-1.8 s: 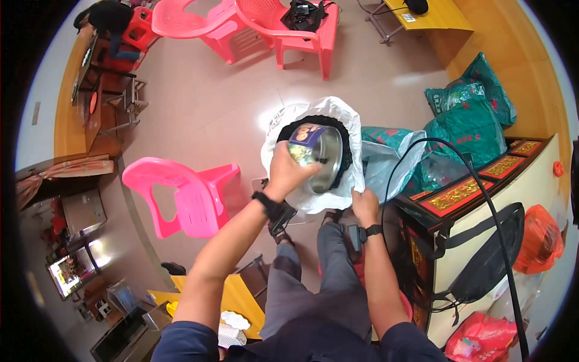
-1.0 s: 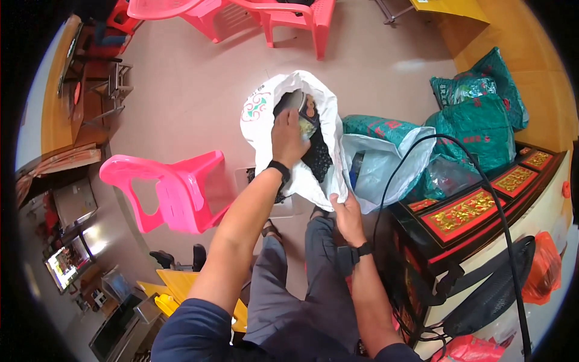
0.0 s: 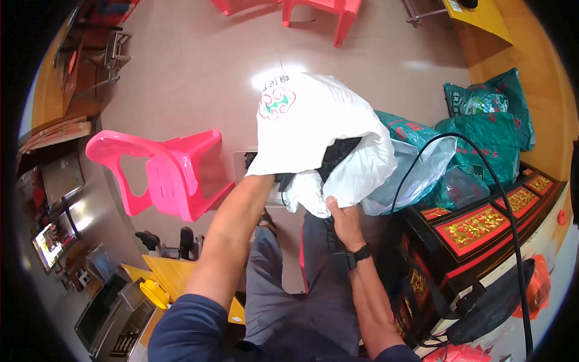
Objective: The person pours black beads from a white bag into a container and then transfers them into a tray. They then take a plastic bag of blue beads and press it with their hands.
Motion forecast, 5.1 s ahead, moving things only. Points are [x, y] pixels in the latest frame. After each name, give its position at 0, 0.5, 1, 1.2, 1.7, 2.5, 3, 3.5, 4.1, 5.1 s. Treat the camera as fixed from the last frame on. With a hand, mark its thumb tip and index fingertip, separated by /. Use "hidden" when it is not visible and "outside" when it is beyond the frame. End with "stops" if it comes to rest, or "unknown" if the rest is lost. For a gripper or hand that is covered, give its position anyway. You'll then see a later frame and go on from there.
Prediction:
round metal tin with label: [319, 154] [334, 166] [326, 164] [328, 169] [261, 241] [260, 213] [273, 195] [261, 198] [263, 206] [323, 171]
white woven sack of black beads: [321, 138] [317, 145] [312, 143] [320, 142] [324, 132] [322, 141] [342, 143] [331, 138] [325, 141] [312, 135]
left hand: [309, 135]/[303, 126] [299, 138]/[295, 123] [290, 156]/[293, 148] [290, 169]/[301, 151] [217, 258]/[233, 210] [253, 219]/[256, 216] [258, 183]/[266, 188] [257, 186]/[264, 192] [252, 199]/[258, 206] [301, 162]/[302, 165]
right hand: [330, 201]/[328, 193] [346, 206]/[341, 206] [353, 209]/[348, 208] [358, 209]/[353, 205] [362, 199]/[359, 197] [378, 208]/[375, 204] [383, 216]/[389, 201] [380, 215]/[387, 200] [373, 211]/[372, 211] [359, 209]/[362, 209]

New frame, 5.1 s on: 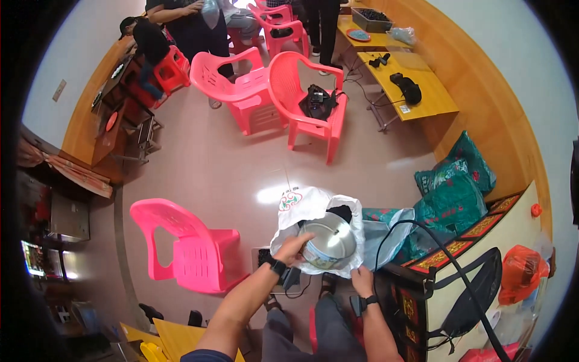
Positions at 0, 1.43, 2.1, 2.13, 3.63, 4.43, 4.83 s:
round metal tin with label: [326, 241] [327, 227] hidden hidden [326, 242] [276, 282] [257, 303]
white woven sack of black beads: [317, 224] [317, 220] [313, 227] [319, 226] [308, 228] [303, 225] [304, 232]
left hand: [312, 235]/[312, 240] [319, 235]/[322, 218] [311, 229]/[310, 224] [313, 226]/[312, 221] [303, 238]/[307, 231] [247, 291]/[262, 265] [239, 313]/[243, 297]
right hand: [353, 269]/[356, 271] [340, 257]/[332, 253] [338, 252]/[328, 252] [343, 254]/[335, 252] [339, 273]/[338, 269] [342, 269]/[342, 266] [347, 266]/[346, 265]

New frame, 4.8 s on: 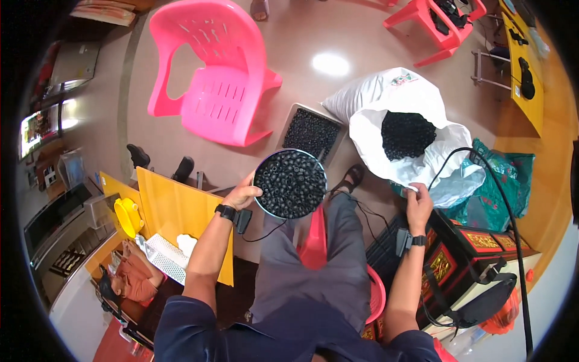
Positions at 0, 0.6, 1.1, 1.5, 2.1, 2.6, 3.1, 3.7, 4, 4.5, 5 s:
round metal tin with label: [289, 184] [300, 160] [297, 164] [305, 166] [305, 164] [290, 171] [432, 135] [418, 119] hidden hidden hidden
white woven sack of black beads: [403, 127] [400, 125] [400, 120] [402, 122] [402, 126] [405, 124] [440, 142] [440, 136] [445, 131] [440, 125] [428, 121]
left hand: [261, 192]/[271, 169] [292, 144]/[293, 152] [288, 145]/[288, 154] [297, 148]/[299, 159] [294, 152]/[295, 163] [277, 172]/[277, 175] [415, 163]/[409, 123] [404, 119]/[411, 111] unknown
right hand: [412, 190]/[411, 188] [416, 198]/[415, 193] [414, 192]/[413, 187] [416, 194]/[416, 188] [416, 196]/[415, 192] [406, 196]/[408, 189] [407, 191]/[415, 193] [407, 190]/[408, 185] [406, 177]/[407, 170] [385, 176]/[384, 172] [390, 189]/[393, 178]

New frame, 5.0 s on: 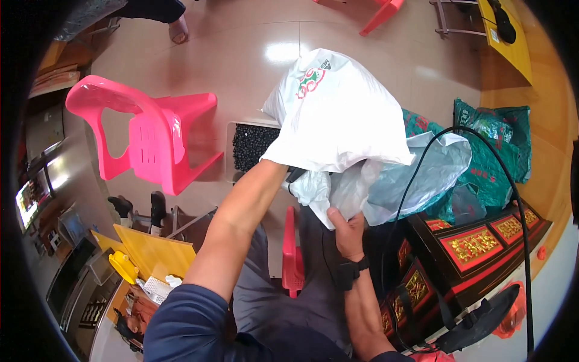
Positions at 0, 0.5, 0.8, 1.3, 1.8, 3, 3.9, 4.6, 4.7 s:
round metal tin with label: hidden [342, 163] [347, 166] [273, 227] [229, 205] [248, 186] [247, 190] [251, 188] [246, 194]
white woven sack of black beads: [337, 127] [335, 140] [336, 141] [331, 114] [325, 133] [330, 137] [330, 133] [335, 134] [328, 133]
left hand: [318, 108]/[327, 95] [306, 147]/[312, 132] [314, 162]/[322, 140] [228, 251]/[245, 187] [213, 226]/[211, 201] [241, 171]/[241, 181] [239, 181]/[242, 192] [239, 185]/[245, 192] [238, 188]/[242, 196]
right hand: [331, 212]/[334, 196] [345, 214]/[351, 200] [353, 214]/[359, 199] [363, 201]/[368, 189] [370, 202]/[377, 187] [372, 210]/[382, 194] [368, 206]/[378, 189] [367, 207]/[379, 189] [362, 205]/[375, 187]

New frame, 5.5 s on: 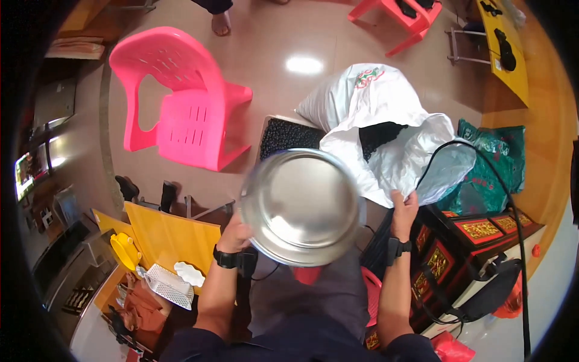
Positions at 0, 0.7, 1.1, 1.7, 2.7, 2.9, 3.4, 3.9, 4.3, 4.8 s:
round metal tin with label: [301, 207] [379, 141] [368, 142] stops
white woven sack of black beads: [385, 131] [386, 125] [382, 99] stops
clear square plastic tray: [289, 138] [289, 138] [289, 138] [297, 149] [286, 220] [255, 228] [177, 231] [154, 234] [143, 241] [143, 241]
clear plastic bag of blue beads: hidden hidden hidden hidden outside outside outside outside outside [195, 26]
left hand: [263, 223]/[273, 194] [384, 146]/[371, 141] [274, 179]/[278, 182] [267, 165]/[266, 162] [241, 254]/[242, 242] [222, 269]/[222, 258] [197, 270]/[199, 265] [179, 263]/[182, 259] [177, 264]/[183, 257] [197, 275]/[202, 273]
right hand: [397, 192]/[401, 183] [406, 196]/[408, 195] [364, 208]/[360, 213] [333, 159]/[338, 154] [341, 225]/[339, 218] [314, 225]/[311, 212] [190, 197]/[196, 197] [152, 196]/[156, 191] [152, 218]/[153, 210] [119, 133]/[143, 94]

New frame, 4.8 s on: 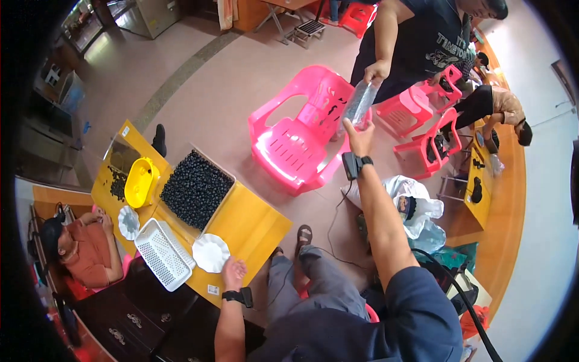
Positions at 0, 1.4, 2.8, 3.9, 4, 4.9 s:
clear plastic bag of blue beads: [358, 106] [353, 246] [260, 235] [253, 242] [254, 241] [257, 238]
left hand: [230, 256]/[235, 258] [299, 247]/[307, 234] [246, 267]/[234, 261] [233, 273]/[235, 274] [236, 273]/[236, 274] [242, 270]/[243, 269]
right hand: [349, 121]/[367, 122] [396, 257]/[389, 258] [261, 228]/[263, 228] [247, 263]/[236, 254] [244, 266]/[235, 259] [245, 260]/[249, 262]

